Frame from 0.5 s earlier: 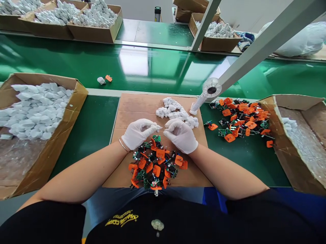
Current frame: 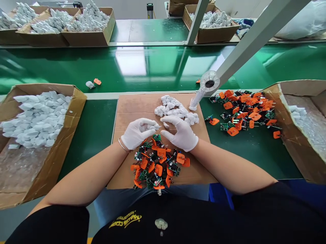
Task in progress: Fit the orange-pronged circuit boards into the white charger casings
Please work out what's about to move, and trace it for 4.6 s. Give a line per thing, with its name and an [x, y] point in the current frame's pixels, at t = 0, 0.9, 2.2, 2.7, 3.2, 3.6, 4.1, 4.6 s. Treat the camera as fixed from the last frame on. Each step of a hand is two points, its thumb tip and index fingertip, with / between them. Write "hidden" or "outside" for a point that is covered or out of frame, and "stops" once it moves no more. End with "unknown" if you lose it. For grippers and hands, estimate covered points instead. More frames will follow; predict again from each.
small white plastic casing piece: [158, 128] [162, 129] [161, 127] [157, 130] [160, 129] [163, 130] [166, 126] [164, 125]
green circuit board with orange plug: [157, 139] [157, 139] hidden hidden [157, 140] [157, 142] [155, 131] [154, 131]
left hand: [157, 131]/[155, 125] [153, 125]/[150, 122] [161, 136]/[161, 131] [162, 138]/[156, 129] [160, 144]/[160, 138] [157, 136]/[157, 131] [155, 134]/[150, 127] [154, 131]/[148, 123]
right hand: [162, 131]/[161, 122] [168, 123]/[168, 120] [163, 130]/[159, 125] [159, 138]/[154, 134] [162, 129]/[164, 122] [166, 125]/[167, 119] [171, 123]/[170, 121] [168, 132]/[163, 131]

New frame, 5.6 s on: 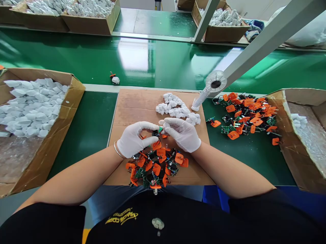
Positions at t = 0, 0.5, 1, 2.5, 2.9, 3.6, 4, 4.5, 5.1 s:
small white plastic casing piece: [161, 123] [167, 121] [169, 126] stops
left hand: [158, 139]/[157, 128] [158, 139]/[156, 127] [159, 144]/[157, 132] [171, 163]/[165, 162] [166, 157]/[166, 155] [167, 159]/[170, 154] [169, 160]/[171, 154] [166, 163]/[171, 156] [170, 164]/[168, 162]
right hand: [165, 129]/[163, 121] [165, 129]/[168, 121] [169, 141]/[166, 136] [163, 169]/[161, 143] [166, 164]/[154, 143] [167, 162]/[157, 147] [164, 166]/[155, 150] [164, 175]/[159, 157] [159, 180]/[152, 160]

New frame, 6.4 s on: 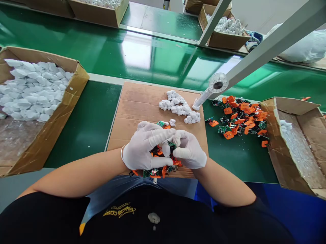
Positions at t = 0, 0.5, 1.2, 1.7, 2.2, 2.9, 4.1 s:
white charger casing: [166, 150] [166, 149] [165, 143] [163, 150] [165, 147] [165, 157] [165, 146]
left hand: [175, 160]/[182, 135] [174, 160]/[183, 141] [169, 144]/[173, 136] [172, 152]/[168, 150] [168, 149]/[170, 141] [166, 155]/[169, 155] [167, 151]/[172, 142]
right hand: [173, 155]/[179, 146] [173, 151]/[174, 145] [171, 146]/[162, 136] [163, 157]/[161, 152] [167, 153]/[163, 143] [162, 166]/[162, 156] [170, 151]/[165, 144]

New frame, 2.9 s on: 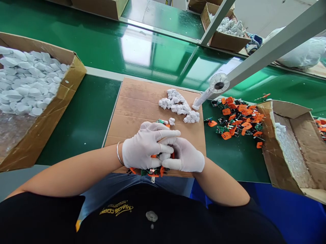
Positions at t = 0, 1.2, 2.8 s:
white charger casing: [165, 156] [165, 145] hidden
left hand: [165, 154]/[168, 154] [166, 150]/[173, 141] [152, 99]/[149, 91]
right hand: [161, 165]/[161, 155] [170, 151]/[165, 143] [172, 116]/[170, 115]

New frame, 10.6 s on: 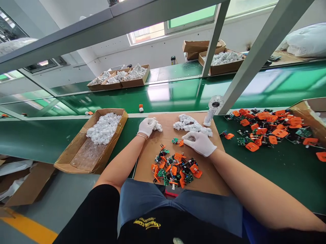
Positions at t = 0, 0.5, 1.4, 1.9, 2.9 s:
left hand: [160, 119]/[154, 120] [154, 117]/[151, 118] [157, 124]/[154, 126] [159, 126]/[158, 126] [155, 126]/[154, 122]
right hand: [184, 140]/[184, 140] [185, 136]/[184, 133] [154, 121]/[157, 123] unknown

